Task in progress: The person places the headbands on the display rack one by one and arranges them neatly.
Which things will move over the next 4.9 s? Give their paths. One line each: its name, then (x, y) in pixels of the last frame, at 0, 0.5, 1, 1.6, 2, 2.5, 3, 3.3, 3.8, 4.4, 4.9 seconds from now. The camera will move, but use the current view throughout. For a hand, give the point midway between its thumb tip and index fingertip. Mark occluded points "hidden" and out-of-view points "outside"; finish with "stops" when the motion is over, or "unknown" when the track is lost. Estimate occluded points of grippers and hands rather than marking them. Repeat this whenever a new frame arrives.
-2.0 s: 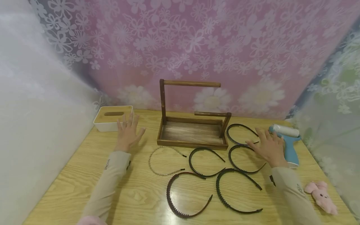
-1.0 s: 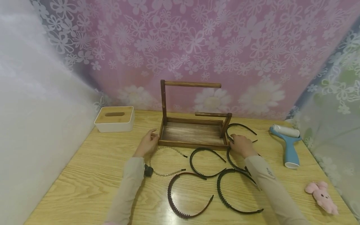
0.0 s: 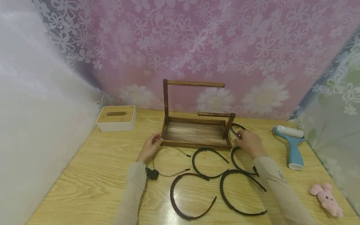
blue patterned headband: (232, 128) (242, 122) (245, 111) (240, 91) (225, 84) (195, 88) (174, 87) (170, 87) (167, 88) stops
right hand: (240, 136) (246, 126) (249, 113) (244, 91) (228, 85) (199, 89) (178, 88) (173, 90) (175, 108) (202, 130) (232, 142)

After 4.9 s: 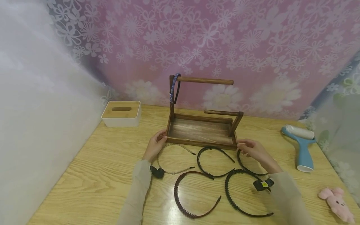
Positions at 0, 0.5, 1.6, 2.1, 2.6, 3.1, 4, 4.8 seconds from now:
dark toothed headband: (238, 154) (238, 154) (249, 144) (258, 141) (255, 121) (249, 104) (230, 88) (195, 86)
right hand: (240, 142) (249, 162) (253, 150) (262, 136) (260, 121) (254, 103) (236, 82) (197, 83)

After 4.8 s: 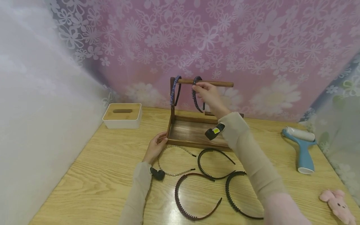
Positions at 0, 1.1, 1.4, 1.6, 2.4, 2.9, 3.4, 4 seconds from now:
dark toothed headband: (195, 88) (180, 88) stops
black toothed headband: (199, 157) (199, 157) (199, 157) (199, 157) (199, 157) (199, 157) (200, 156) (211, 153)
right hand: (197, 85) (185, 92) (190, 102) (194, 112) (212, 151) (216, 177) (216, 176) (221, 161)

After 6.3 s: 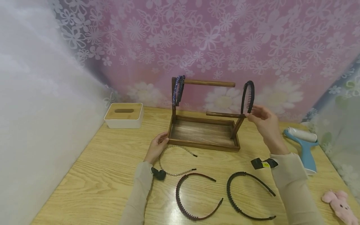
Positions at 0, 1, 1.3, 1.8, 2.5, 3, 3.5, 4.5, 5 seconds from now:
black toothed headband: (252, 91) (212, 87) (197, 86) (187, 87) stops
right hand: (251, 108) (215, 97) (200, 96) (190, 98) (193, 108) (206, 128) (226, 152) (238, 203) (237, 205)

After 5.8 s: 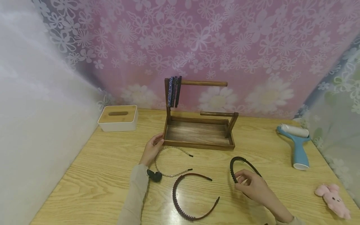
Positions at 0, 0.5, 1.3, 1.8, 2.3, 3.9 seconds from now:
dark green toothed headband: (232, 164) (244, 150) (252, 121) (246, 103) (239, 91) (185, 89)
right hand: (237, 181) (247, 159) (255, 126) (251, 110) (243, 96) (189, 94)

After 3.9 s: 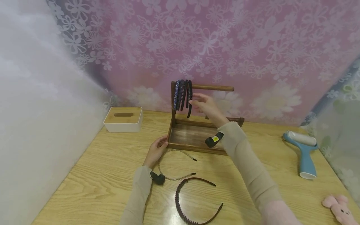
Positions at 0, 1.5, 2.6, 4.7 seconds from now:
reddish-brown toothed headband: (177, 198) (177, 198) (177, 196) (233, 147)

